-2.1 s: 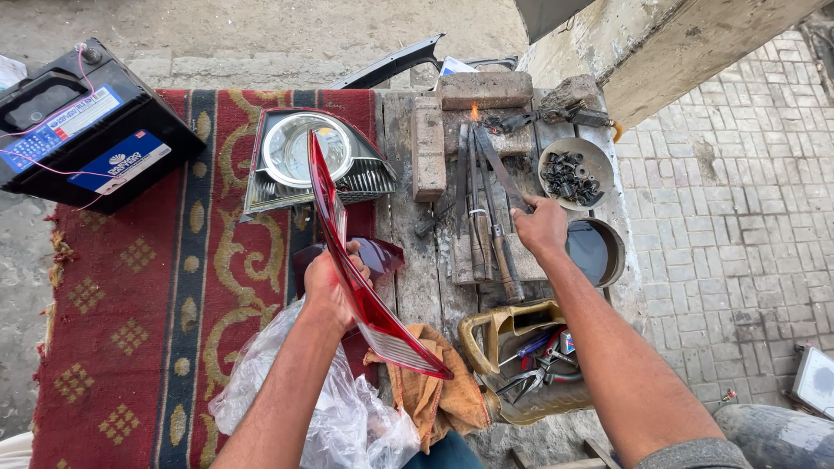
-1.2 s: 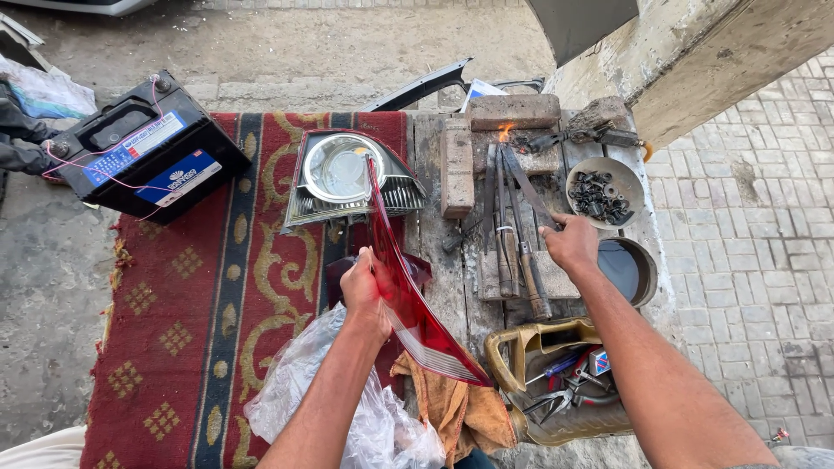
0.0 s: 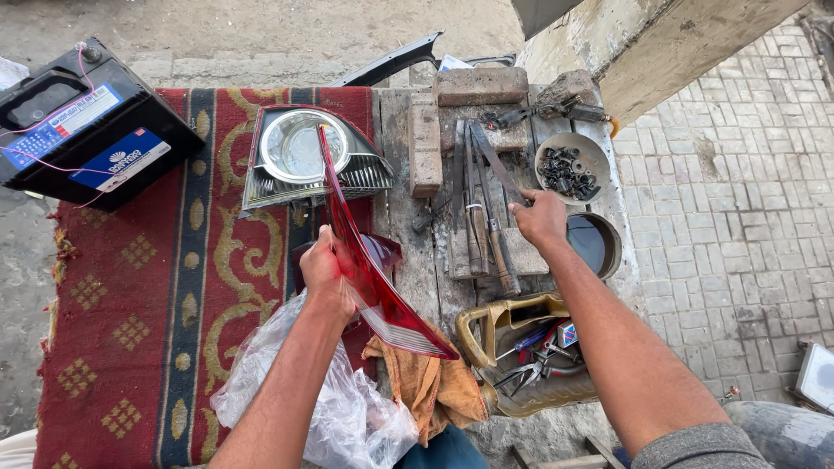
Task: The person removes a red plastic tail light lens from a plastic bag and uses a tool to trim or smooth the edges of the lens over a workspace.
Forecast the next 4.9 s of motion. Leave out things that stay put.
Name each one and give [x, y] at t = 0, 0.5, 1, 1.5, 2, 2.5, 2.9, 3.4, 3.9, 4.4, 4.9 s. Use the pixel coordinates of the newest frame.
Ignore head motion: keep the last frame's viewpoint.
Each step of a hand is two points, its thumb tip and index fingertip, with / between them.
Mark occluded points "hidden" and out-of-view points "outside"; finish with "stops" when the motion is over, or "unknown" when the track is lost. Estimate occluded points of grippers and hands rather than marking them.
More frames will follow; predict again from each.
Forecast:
red tail light lens: [365, 274] [366, 268] [374, 254] [384, 230] [379, 221] stops
flat metal blade: [498, 168] [499, 168] [498, 151] [445, 189] [420, 208] [418, 213] [415, 214] [412, 216] [406, 223] stops
left hand: [331, 222]/[343, 235] [330, 223]/[341, 233] [330, 215]/[343, 226] [324, 208]/[342, 221] [315, 207]/[340, 221] [313, 207]/[334, 224] [311, 208]/[329, 233] stops
right hand: [507, 210]/[516, 196] [512, 207]/[519, 193] [508, 193]/[515, 185] [486, 270]/[487, 214] [467, 292]/[463, 239] [463, 295]/[457, 244] [459, 298]/[453, 247] [462, 304]/[453, 249] [453, 313]/[445, 254] stops

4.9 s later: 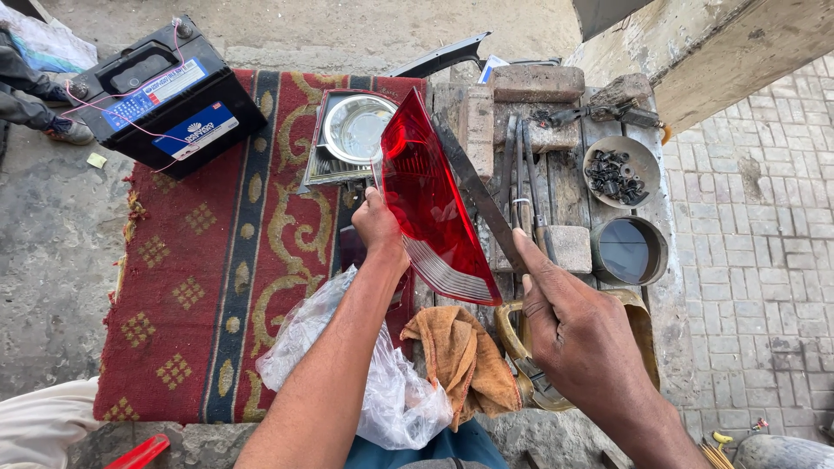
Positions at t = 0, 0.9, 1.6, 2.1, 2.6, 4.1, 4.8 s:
flat metal blade: [482, 198] [480, 202] [486, 205] [486, 207] [488, 212] [497, 218] [508, 229]
right hand: [526, 289]/[518, 230] [527, 296]/[518, 236] [532, 300]/[524, 239] [530, 306]/[523, 241] [532, 309]/[524, 246] [542, 319]/[534, 253] [555, 332]/[553, 261]

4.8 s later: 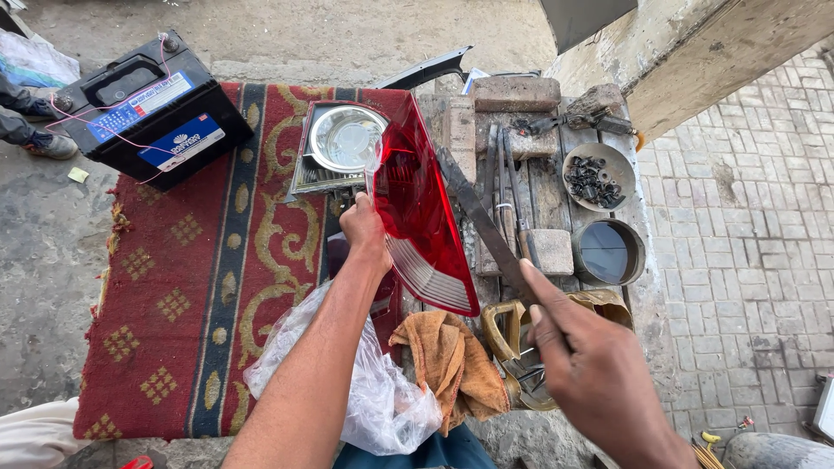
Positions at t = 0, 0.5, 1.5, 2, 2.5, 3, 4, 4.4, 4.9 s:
red tail light lens: [417, 214] [414, 256] [419, 262] [411, 264] [429, 257] [425, 268] [418, 257] [406, 259] [413, 259]
flat metal blade: [486, 228] [551, 177] [525, 177] [529, 193] stops
left hand: [359, 195]/[375, 210] [385, 211]/[392, 227] [396, 210]/[403, 230] [384, 185]/[409, 204] [392, 168]/[410, 187] [385, 163]/[403, 180] [364, 189]/[375, 196] [371, 190]/[379, 199] [371, 193]/[377, 202]
right hand: [535, 327]/[532, 260] [559, 225]/[559, 199] [517, 221]/[523, 213] [453, 305]/[433, 325] [447, 326]/[450, 328] [442, 300]/[438, 297] [446, 297]/[445, 293] [444, 300]/[440, 298] [448, 297]/[449, 296]

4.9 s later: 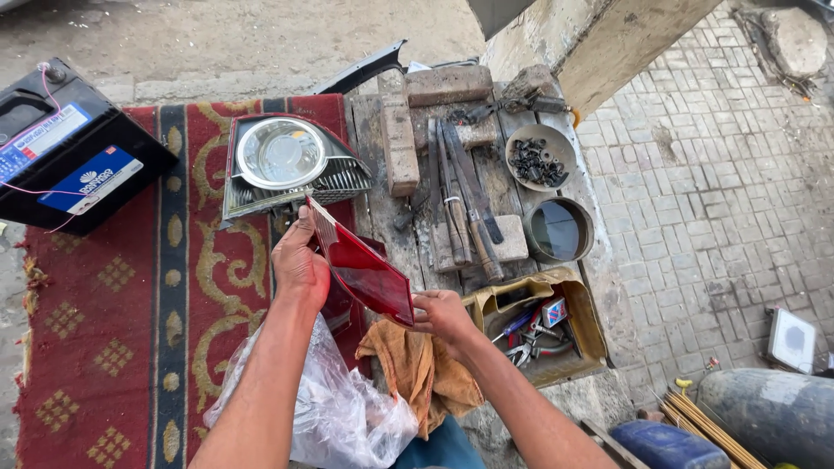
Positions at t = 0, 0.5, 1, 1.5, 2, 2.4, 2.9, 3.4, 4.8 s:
flat metal blade: [474, 182] [474, 175] [479, 174] [482, 166] [482, 162] [476, 165] [479, 166] [480, 166] [470, 166]
right hand: [405, 299]/[407, 298] [491, 210]/[499, 203] [499, 210]/[489, 198] [493, 204]/[498, 189] [490, 205]/[492, 188] [490, 209]/[492, 192] [490, 208]/[494, 191] [490, 209]/[493, 193] [484, 218]/[477, 223]

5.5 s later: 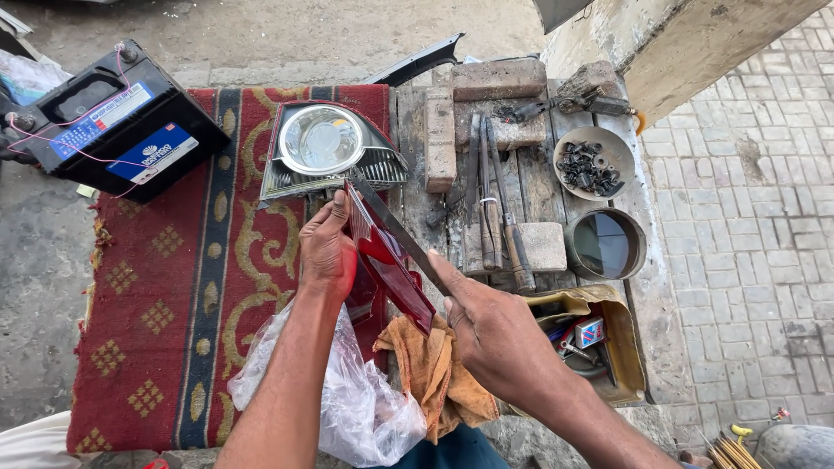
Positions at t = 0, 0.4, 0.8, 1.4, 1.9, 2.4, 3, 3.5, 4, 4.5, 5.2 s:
flat metal blade: [401, 237] [399, 237] [397, 240] [393, 243] [384, 242] [382, 244] [381, 244] [384, 245] stops
right hand: [453, 306]/[436, 250] [452, 307]/[432, 253] [450, 312]/[431, 257] [454, 326]/[431, 259] [449, 329]/[422, 261] [441, 328]/[419, 260] [445, 330]/[418, 261] [447, 331]/[418, 261] [446, 332]/[417, 265] [445, 340]/[419, 272] [449, 348]/[419, 278]

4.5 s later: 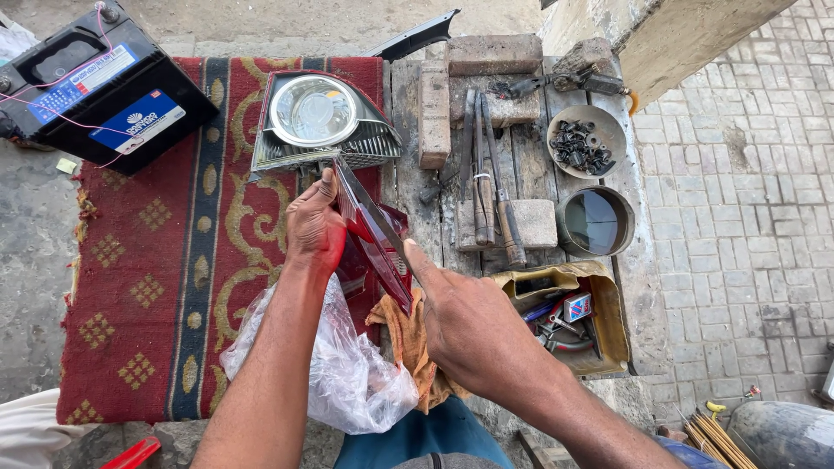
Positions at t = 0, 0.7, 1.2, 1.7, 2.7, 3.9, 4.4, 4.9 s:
red tail light lens: [373, 238] [373, 239] [373, 240] [373, 239] [371, 253] [373, 252] [372, 261] [327, 282]
flat metal blade: [377, 216] [378, 218] [381, 217] [379, 217] [508, 137] [510, 148] [512, 156] [512, 156]
left hand: [331, 175]/[336, 174] [331, 175]/[338, 173] [333, 172]/[342, 170] [333, 172]/[340, 170] [322, 167]/[342, 172] [319, 168]/[339, 174] [303, 180]/[324, 187] [255, 222]/[278, 194]
right hand: [439, 305]/[414, 239] [443, 313]/[414, 245] [445, 309]/[417, 242] [447, 313]/[418, 245] [510, 195]/[517, 166] [514, 216]/[519, 198] [422, 299]/[415, 262] [447, 245]/[435, 220]

